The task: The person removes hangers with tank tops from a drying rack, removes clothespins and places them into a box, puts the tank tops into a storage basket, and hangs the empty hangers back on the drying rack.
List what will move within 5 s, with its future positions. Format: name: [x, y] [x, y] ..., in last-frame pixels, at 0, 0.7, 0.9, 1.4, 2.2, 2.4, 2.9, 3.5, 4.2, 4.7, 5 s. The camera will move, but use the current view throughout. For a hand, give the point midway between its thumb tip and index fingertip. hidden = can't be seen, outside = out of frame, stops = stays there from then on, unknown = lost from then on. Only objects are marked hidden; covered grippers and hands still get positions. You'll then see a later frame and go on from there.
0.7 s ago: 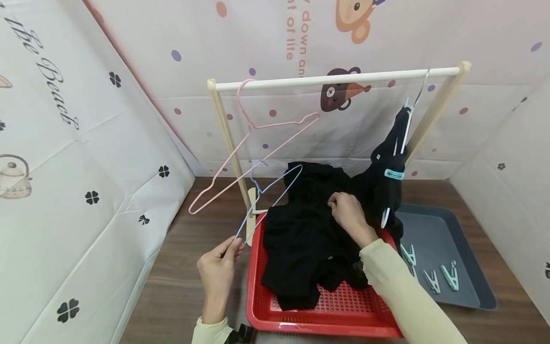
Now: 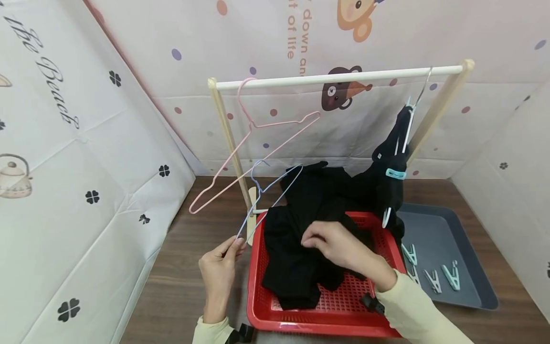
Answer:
black tank top: [305, 232] [306, 239] [306, 239] [306, 239] [304, 256] [305, 250] [306, 249] [308, 251] [310, 258] stops
right hand: [306, 245] [306, 208] [307, 213] [317, 198] [294, 245] [297, 221] [303, 212] [317, 230] [316, 230] [316, 212] [326, 219]

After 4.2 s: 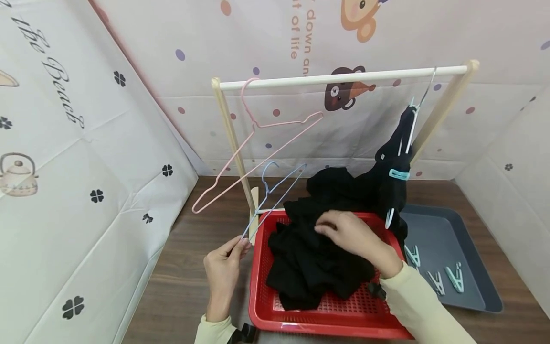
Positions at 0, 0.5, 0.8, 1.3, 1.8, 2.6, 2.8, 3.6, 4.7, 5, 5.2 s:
blue wire hanger: [269, 201] [270, 201] [270, 201] [271, 200] [273, 201] [276, 202] [278, 202] [279, 200] [280, 190] [278, 178] [277, 166]
black tank top: [313, 258] [314, 258] [315, 258] [318, 266] [318, 266] [319, 267] stops
left hand: [247, 240] [247, 241] [247, 240] [248, 239] [249, 239] [247, 240] [249, 239] [248, 238] [245, 230] [240, 217] [235, 202]
right hand: [319, 230] [319, 212] [328, 219] [348, 257] [328, 239] [339, 242] [359, 240] [398, 250] stops

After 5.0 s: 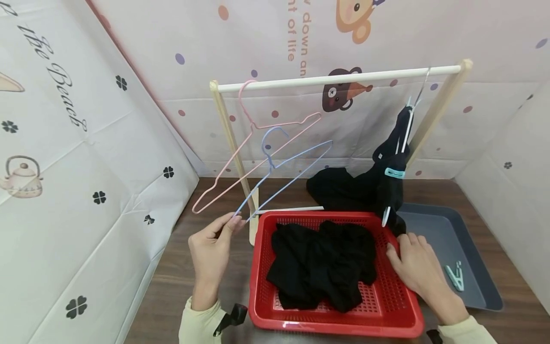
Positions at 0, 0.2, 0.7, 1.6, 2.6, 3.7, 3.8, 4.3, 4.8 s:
blue wire hanger: [277, 179] [275, 167] [272, 136] [280, 146] stops
black tank top: [380, 182] [380, 182] [380, 182] [380, 182] [380, 182] [385, 158] [384, 159] [384, 168] [374, 167]
white wire hanger: [406, 140] [406, 140] [406, 140] [406, 140] [406, 140] [400, 129] [399, 127] [400, 125] [385, 110]
turquoise clothespin: [409, 102] [409, 102] [409, 102] [409, 102] [409, 102] [415, 104] [415, 104] [425, 108] [421, 98]
turquoise clothespin: [394, 173] [394, 173] [394, 173] [394, 173] [394, 173] [379, 169] [375, 166] [365, 165] [346, 154]
left hand: [239, 217] [234, 202] [232, 169] [238, 171] [308, 174] [383, 184] [381, 181] [373, 181] [355, 166]

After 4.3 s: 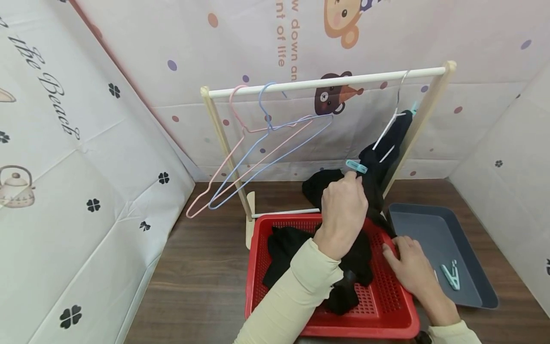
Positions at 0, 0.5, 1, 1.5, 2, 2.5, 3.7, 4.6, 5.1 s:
black tank top: [376, 169] [366, 168] [350, 168] [335, 170] [319, 180] [328, 200] [324, 236] stops
white wire hanger: [390, 126] [375, 112] [352, 105] [331, 108] [310, 119] [314, 157] [316, 217] stops
turquoise clothespin: [413, 109] [410, 99] [400, 90] [392, 92] [385, 105] [386, 150] [372, 226] stops
turquoise clothespin: [357, 166] [337, 156] [309, 153] [279, 160] [247, 174] [257, 201] [263, 235] stops
left hand: [364, 182] [346, 168] [316, 164] [285, 172] [255, 185] [262, 215] [263, 249] stops
right hand: [391, 250] [391, 248] [392, 248] [392, 248] [392, 248] [392, 247] [393, 250] [413, 220] [383, 227]

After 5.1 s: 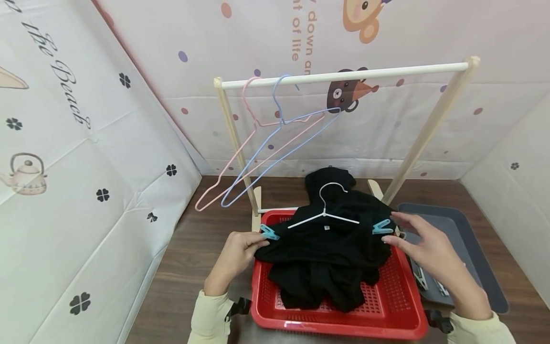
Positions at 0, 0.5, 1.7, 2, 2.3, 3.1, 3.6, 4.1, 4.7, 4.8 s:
turquoise clothespin: [382, 227] [383, 229] [406, 218] [415, 219] [433, 219] [439, 241] [433, 246] [430, 249] [429, 253] [434, 254]
right hand: [394, 230] [394, 231] [422, 220] [430, 222] [448, 223] [447, 243] [445, 249] [443, 253] [444, 247] [445, 240]

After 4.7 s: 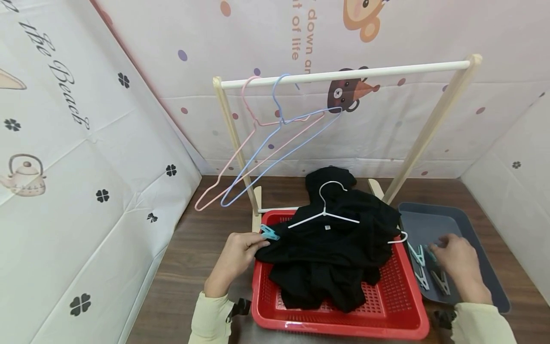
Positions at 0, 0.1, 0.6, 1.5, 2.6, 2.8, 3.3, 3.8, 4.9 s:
turquoise clothespin: [270, 233] [270, 233] [270, 233] [270, 233] [268, 234] [268, 234] [267, 236] [266, 237] [279, 225]
right hand: [446, 247] [446, 239] [440, 207] [333, 210] [267, 238] [265, 239] [263, 243] [263, 244] [274, 230]

